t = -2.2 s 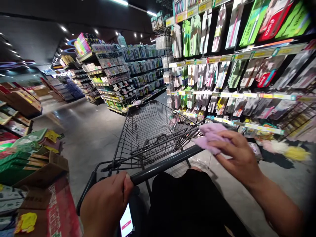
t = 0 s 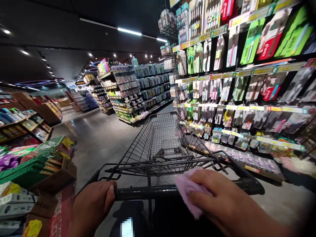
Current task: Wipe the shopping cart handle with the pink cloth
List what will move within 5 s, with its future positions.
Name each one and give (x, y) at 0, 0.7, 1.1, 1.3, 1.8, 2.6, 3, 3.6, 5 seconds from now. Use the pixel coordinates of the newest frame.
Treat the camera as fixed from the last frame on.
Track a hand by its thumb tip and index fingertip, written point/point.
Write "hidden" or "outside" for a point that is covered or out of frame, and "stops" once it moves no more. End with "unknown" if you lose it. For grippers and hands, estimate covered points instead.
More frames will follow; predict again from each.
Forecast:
pink cloth: (190, 191) (198, 217) (210, 199) (196, 196) (187, 176) (182, 159) (177, 160) (172, 175) (174, 155)
black wire shopping cart: (163, 148) (162, 155) (160, 155) (160, 153) (158, 151) (158, 154) (161, 152) (164, 155) (182, 145)
left hand: (113, 187)/(114, 189) (119, 198)/(124, 186) (164, 203)/(172, 202) (158, 204)/(165, 206) (136, 203)/(146, 206) outside/(179, 235) outside outside/(121, 223) (168, 160)/(165, 152)
right hand: (205, 201)/(193, 196) (204, 225)/(190, 220) (224, 207)/(207, 200) (217, 203)/(199, 203) (203, 176)/(189, 176) (187, 163)/(181, 161) (178, 161)/(179, 163) (174, 175)/(173, 176) (182, 162)/(174, 157)

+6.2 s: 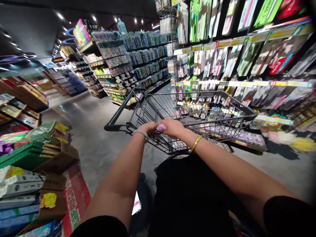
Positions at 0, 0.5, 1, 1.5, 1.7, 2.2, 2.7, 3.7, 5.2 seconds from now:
pink cloth: (161, 128) (165, 128) (177, 127) (189, 124) (189, 128) (187, 124) (188, 121) (198, 119) (217, 122)
black wire shopping cart: (185, 120) (184, 119) (181, 120) (180, 120) (181, 120) (180, 119) (181, 120) (177, 121) (174, 122)
left hand: (160, 125)/(160, 132) (159, 126)/(158, 133) (159, 126)/(157, 133) (159, 127)/(157, 133) (158, 127)/(156, 133) (167, 120)/(163, 125) (176, 123)/(173, 131) (168, 126)/(165, 130) (165, 125)/(163, 130)
right hand: (164, 131)/(163, 126) (165, 132)/(166, 124) (178, 129)/(180, 124) (188, 125)/(190, 120) (190, 129)/(189, 123) (185, 127)/(185, 123) (190, 122)/(191, 122) (197, 121)/(197, 124) (219, 123)/(218, 121)

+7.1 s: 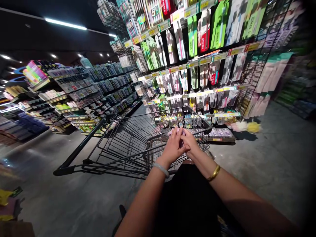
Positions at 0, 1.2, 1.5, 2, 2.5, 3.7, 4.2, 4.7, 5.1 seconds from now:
pink cloth: (179, 132) (187, 133) (181, 137) (179, 143) (167, 141) (167, 144) (170, 142) (161, 145) (159, 147)
black wire shopping cart: (146, 142) (151, 140) (149, 138) (149, 140) (148, 140) (149, 142) (149, 142) (150, 142) (153, 142)
left hand: (188, 147)/(180, 129) (193, 133)/(184, 133) (184, 138)/(178, 136) (177, 148)/(175, 139) (167, 146)/(168, 141) (164, 146)/(165, 141) (166, 145)/(168, 142) (159, 149)/(161, 143) (155, 151)/(158, 145)
right hand: (178, 134)/(176, 130) (190, 134)/(193, 136) (185, 138)/(187, 140) (184, 139)/(186, 141) (185, 137)/(187, 139) (183, 137)/(188, 140) unknown

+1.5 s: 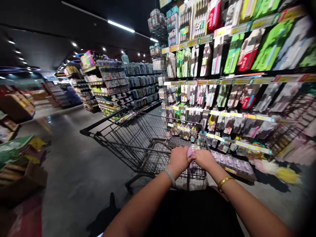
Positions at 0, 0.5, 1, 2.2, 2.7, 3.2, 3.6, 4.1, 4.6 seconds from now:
pink cloth: (191, 153) (186, 158) (175, 152) (173, 155) (177, 154) (168, 154) (164, 155) (151, 154) (143, 151)
left hand: (193, 156)/(187, 151) (183, 163)/(184, 153) (174, 157)/(176, 152) (170, 156)/(173, 151) (173, 156)/(176, 153) (164, 156)/(168, 152) (160, 157)/(164, 152) (149, 157)/(153, 151) (139, 155)/(144, 151)

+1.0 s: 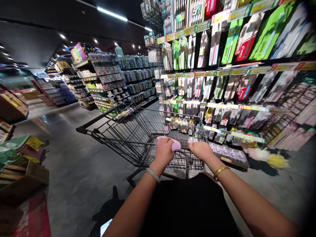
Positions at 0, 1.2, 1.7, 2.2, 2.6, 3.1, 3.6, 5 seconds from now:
pink cloth: (173, 144) (171, 147) (175, 146) (166, 146) (163, 147) (149, 147) (141, 145) (151, 160)
black wire shopping cart: (154, 137) (154, 140) (154, 140) (154, 141) (156, 142) (155, 142) (154, 141) (156, 143)
left hand: (172, 149)/(173, 144) (168, 148)/(170, 143) (171, 148)/(174, 145) (162, 149)/(166, 145) (158, 150)/(163, 145) (148, 150)/(152, 144) (137, 149)/(142, 145) (150, 163)/(152, 156)

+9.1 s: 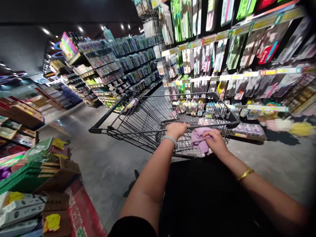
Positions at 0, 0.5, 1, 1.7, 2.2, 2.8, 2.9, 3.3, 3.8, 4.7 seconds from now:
pink cloth: (200, 140) (200, 136) (204, 133) (201, 127) (186, 121) (193, 127) (187, 126) (197, 127) (187, 129) (195, 129)
black wire shopping cart: (167, 122) (162, 124) (158, 121) (161, 120) (160, 121) (160, 123) (160, 122) (158, 122) (160, 124) (163, 124)
right hand: (207, 140)/(204, 139) (207, 138)/(203, 137) (213, 134)/(208, 133) (204, 130)/(200, 129) (190, 125)/(182, 120) (197, 121)/(192, 121) (192, 122)/(186, 122) (201, 121)/(195, 121) (186, 133)/(185, 125) (196, 132)/(190, 129)

